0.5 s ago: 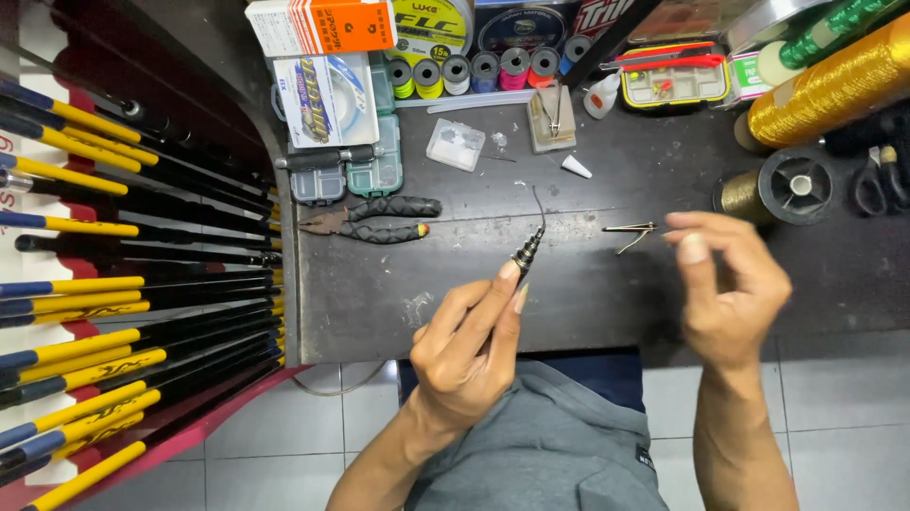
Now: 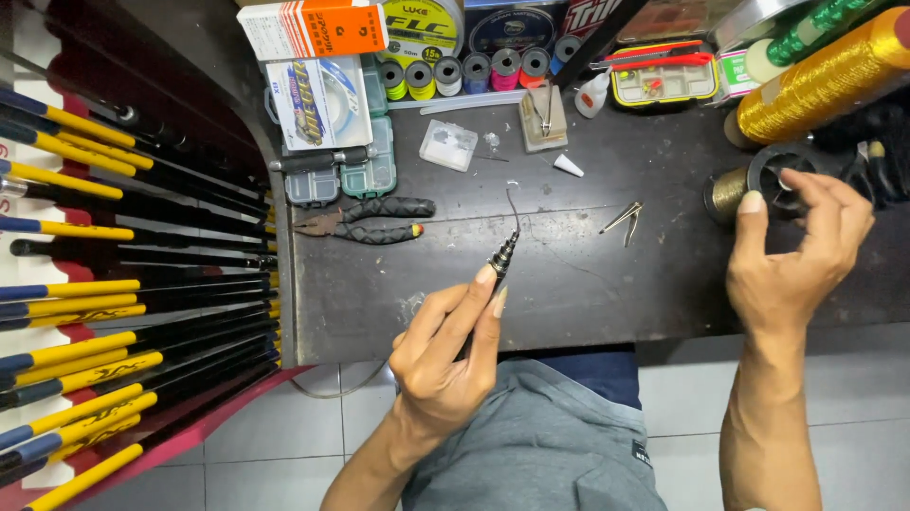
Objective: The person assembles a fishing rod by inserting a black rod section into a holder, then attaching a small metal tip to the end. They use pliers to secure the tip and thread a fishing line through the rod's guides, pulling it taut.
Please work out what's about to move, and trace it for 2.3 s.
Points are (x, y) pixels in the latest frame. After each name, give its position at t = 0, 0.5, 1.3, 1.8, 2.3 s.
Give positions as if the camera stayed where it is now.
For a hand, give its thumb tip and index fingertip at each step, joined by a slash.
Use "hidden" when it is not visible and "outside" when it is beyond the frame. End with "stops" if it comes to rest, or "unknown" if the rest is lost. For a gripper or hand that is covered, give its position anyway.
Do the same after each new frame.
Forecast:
black telescopic fishing rod: (499, 264) (486, 263) (522, 272) (513, 262) (454, 251)
thin fishing line: hidden hidden hidden (634, 245) (731, 222)
left hand: (496, 296)/(485, 273) (485, 297)/(473, 275) (517, 302)/(510, 281) (508, 290)/(506, 269) (456, 284)/(445, 261)
right hand: (760, 198)/(787, 174) (748, 184)/(820, 151) (774, 126)/(779, 124) unknown

